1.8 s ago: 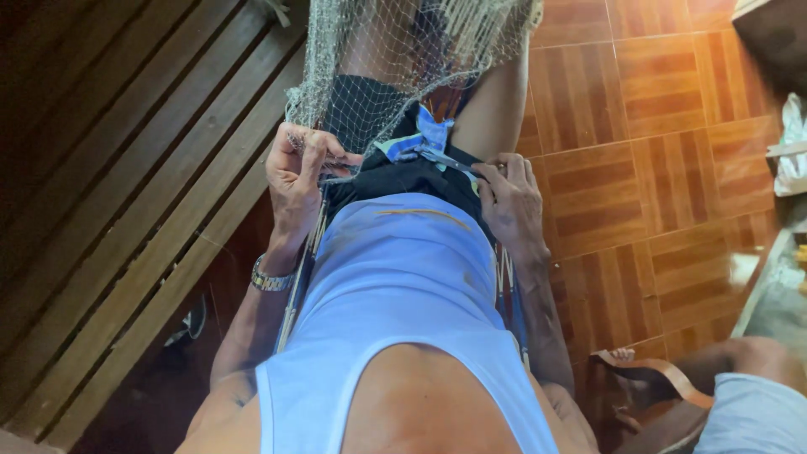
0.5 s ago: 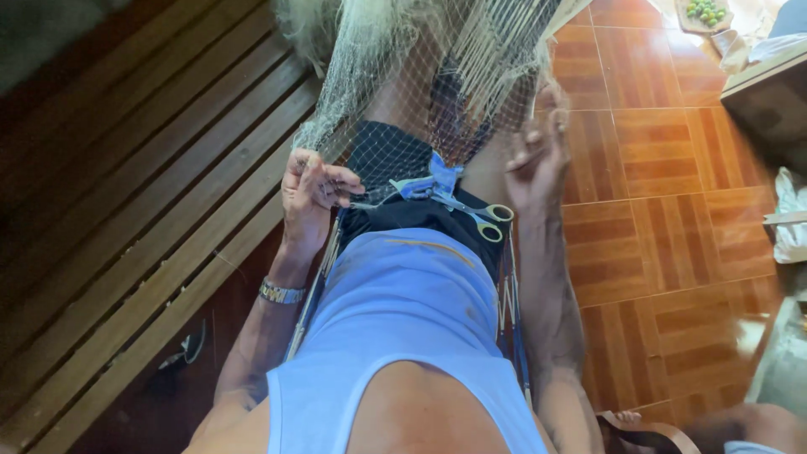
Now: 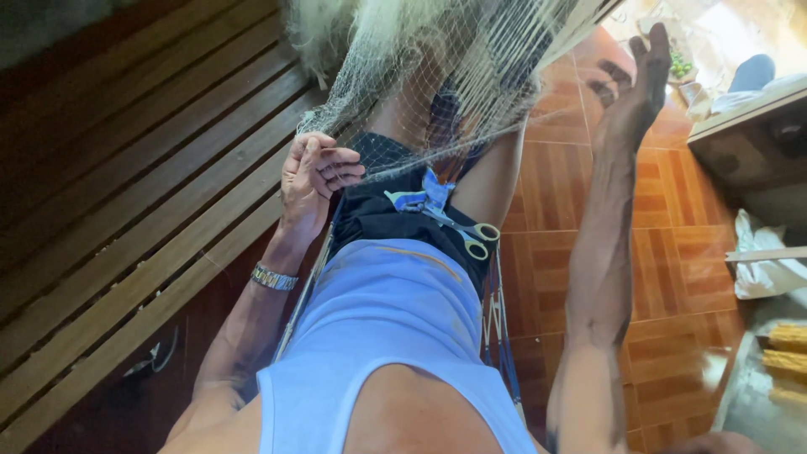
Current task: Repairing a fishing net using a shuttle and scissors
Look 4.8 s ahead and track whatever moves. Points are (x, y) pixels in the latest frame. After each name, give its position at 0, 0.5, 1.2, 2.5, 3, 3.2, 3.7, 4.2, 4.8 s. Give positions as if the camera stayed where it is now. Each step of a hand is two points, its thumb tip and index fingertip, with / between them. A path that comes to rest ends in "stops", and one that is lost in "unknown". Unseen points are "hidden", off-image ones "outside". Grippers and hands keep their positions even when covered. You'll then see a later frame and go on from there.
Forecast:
pale mesh fishing net: (422, 76) (424, 58) (431, 101) (435, 93) (439, 98) (441, 102) (434, 98) stops
slim wooden netting shuttle: (422, 257) (422, 257) (422, 257) (475, 222) (526, 203) (529, 210) (473, 224) (453, 222) (463, 219)
left hand: (314, 143)/(330, 145) (346, 153)/(347, 142) (356, 170)/(356, 172) (366, 171)/(368, 173) (368, 170)/(368, 174) (369, 179)/(368, 182) (362, 178)/(363, 179) stops
right hand: (654, 55)/(658, 28) (593, 72)/(578, 74) (569, 155)/(572, 155) (472, 226)/(467, 208) (514, 225)/(501, 188) (511, 213)/(489, 194) (452, 225)/(442, 204) (426, 214)/(432, 189) (435, 208)/(435, 195)

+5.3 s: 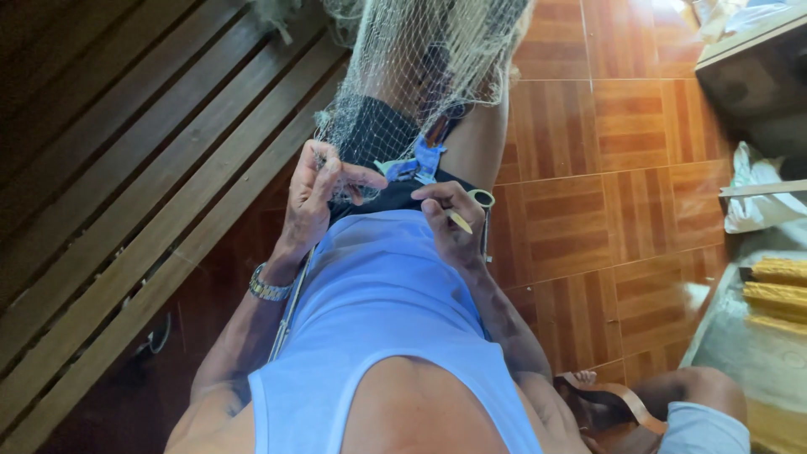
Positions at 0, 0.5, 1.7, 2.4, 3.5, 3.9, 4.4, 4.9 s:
pale mesh fishing net: (416, 69) (411, 64) (415, 63) (416, 59) (420, 55) (417, 56) (413, 46) (406, 49)
slim wooden netting shuttle: (456, 219) (470, 208) (472, 209) (453, 222) (443, 233) (439, 230) (450, 156) (502, 181)
left hand: (333, 162)/(336, 162) (332, 163)/(339, 166) (342, 164)/(349, 183) (340, 163)/(352, 178) (390, 172)/(341, 195) (363, 156)/(364, 179) (332, 143)/(358, 172) (285, 136)/(309, 140)
right hand: (428, 197)/(418, 191) (453, 207)/(445, 180) (425, 189)/(436, 170) (408, 209)/(405, 211) (395, 220)/(394, 228) (394, 217)/(393, 217) (432, 161)/(394, 146) (460, 175)/(449, 175)

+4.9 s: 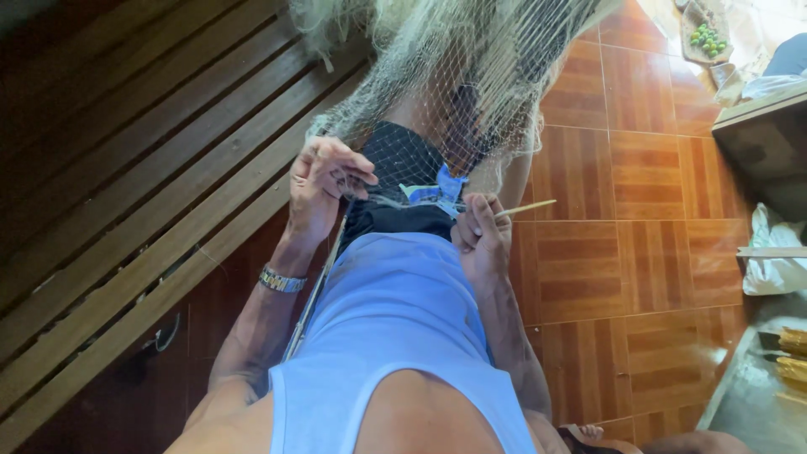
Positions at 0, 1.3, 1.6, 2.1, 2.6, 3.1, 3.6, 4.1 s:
pale mesh fishing net: (441, 82) (418, 100) (384, 89) (412, 82) (428, 78) (414, 86) (385, 113) (390, 120)
slim wooden netting shuttle: (520, 209) (526, 227) (525, 234) (543, 233) (554, 229) (545, 226) (534, 231) (510, 240)
left hand: (323, 149)/(343, 154) (247, 117)/(242, 98) (111, 61)/(79, 35) (227, 96)/(222, 97) (245, 85)/(248, 82) (228, 73)/(190, 37) (163, 45)/(116, 4) (175, 65)/(185, 51)
right hand: (480, 200)/(469, 200) (507, 200)/(495, 199) (500, 201)/(491, 204) (528, 201)/(515, 195) (539, 198)/(531, 187) (518, 195)/(518, 181) (502, 198)/(504, 184) (473, 214)/(480, 187)

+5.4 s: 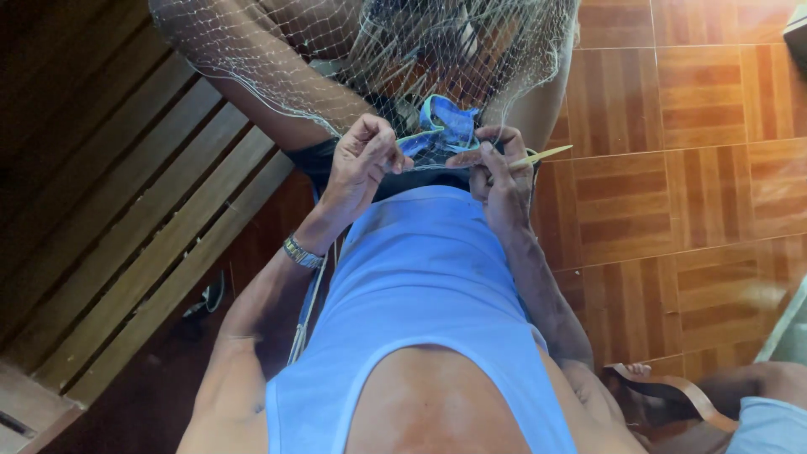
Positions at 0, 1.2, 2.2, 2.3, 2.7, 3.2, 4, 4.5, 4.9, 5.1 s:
pale mesh fishing net: (403, 63) (391, 45) (401, 42) (403, 42) (405, 35) (399, 31) (391, 30) (393, 28) (403, 29) (403, 30)
slim wooden netting shuttle: (535, 158) (530, 176) (459, 217) stops
scissors with pale yellow handles: (516, 135) (516, 135) (494, 169) (500, 171) (492, 171) (497, 172) (496, 179) (491, 180) (482, 179) (475, 189)
left hand: (389, 134)/(390, 135) (367, 124)/(368, 128) (362, 129)/(360, 134) (361, 129)/(359, 136) (364, 132)/(362, 135) (359, 131)/(359, 136) (360, 128)/(365, 125) (351, 128)/(353, 128) (361, 133)/(361, 131) (361, 132)/(361, 131)
right hand: (490, 144)/(484, 132) (490, 162)/(487, 153) (495, 167)/(493, 160) (504, 161)/(505, 148) (505, 164)/(505, 146) (509, 177)/(509, 158) (516, 191)/(517, 164) (511, 200)/(505, 169) (483, 171)/(488, 144) (468, 182)/(476, 148)

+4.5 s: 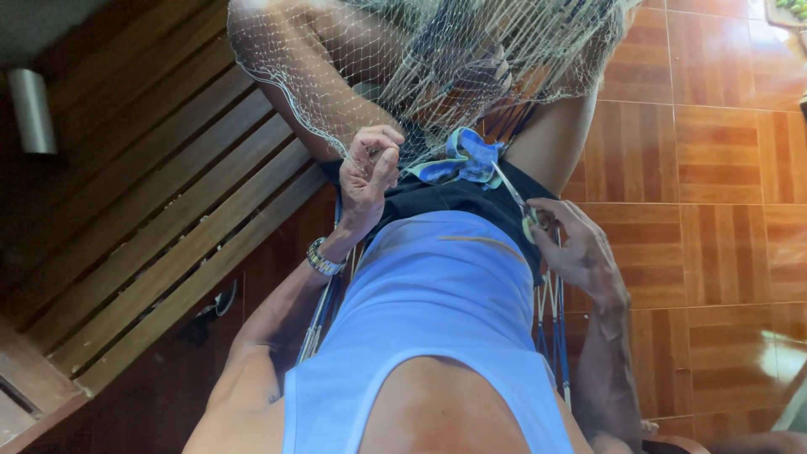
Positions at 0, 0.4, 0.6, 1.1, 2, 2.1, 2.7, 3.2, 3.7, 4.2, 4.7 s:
pale mesh fishing net: (439, 63) (448, 65) (448, 66) (440, 66) (429, 72) stops
scissors with pale yellow handles: (522, 207) (505, 201) (497, 209) (477, 208) (416, 242) (416, 246) (443, 240) (475, 182) (452, 171) stops
left hand: (389, 148)/(390, 149) (398, 153)/(397, 152) (398, 153)/(398, 152) (395, 153)/(397, 152) (433, 170)/(390, 172) (434, 171)/(390, 171) (437, 186)/(391, 172) (436, 194)/(389, 175) stops
right hand: (531, 232)/(528, 202) (509, 201)/(517, 176) (494, 209)/(504, 179) (471, 245)/(468, 197) (425, 267)/(418, 224) (423, 269)/(416, 230) (445, 263)/(448, 226) (479, 198)/(492, 173) (464, 186)/(470, 163) (466, 183)/(468, 161) (469, 181)/(467, 166)

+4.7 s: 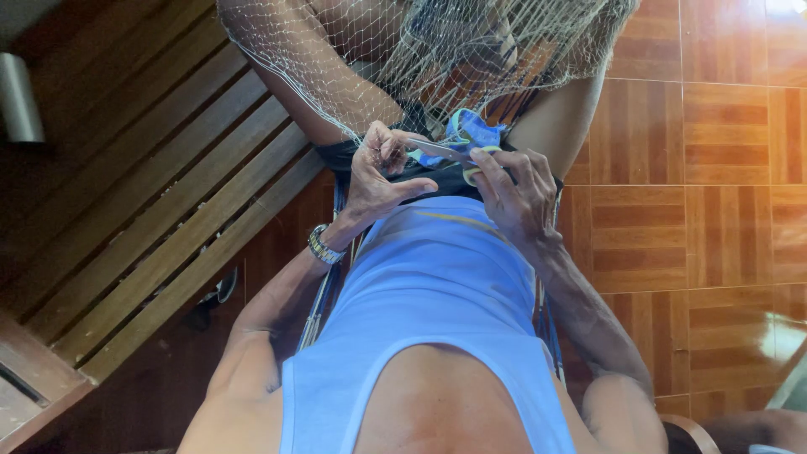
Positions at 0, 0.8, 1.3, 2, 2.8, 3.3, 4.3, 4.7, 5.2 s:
pale mesh fishing net: (431, 53) (429, 55) (425, 47) (413, 51) (434, 54) (468, 41) (465, 58) (486, 33) outside
slim wooden netting shuttle: (444, 216) (444, 216) (447, 220) (464, 232) (534, 201) (530, 126) (629, 181) (682, 105) hidden
scissors with pale yellow handles: (456, 155) (505, 180) stops
left hand: (436, 185)/(388, 162) (329, 102)/(348, 115) (302, 106)/(330, 114) (314, 115)/(336, 91) (325, 128)/(325, 79) (340, 126)/(339, 73) (345, 118)/(337, 69) (354, 32)/(373, 41) outside
right hand: (473, 166)/(471, 151) (461, 214)/(457, 198) (471, 220)/(462, 218) (461, 234)/(459, 221) (524, 203)/(528, 191) (503, 123)/(455, 117) (597, 156)/(575, 170) (659, 72)/(714, 52) outside

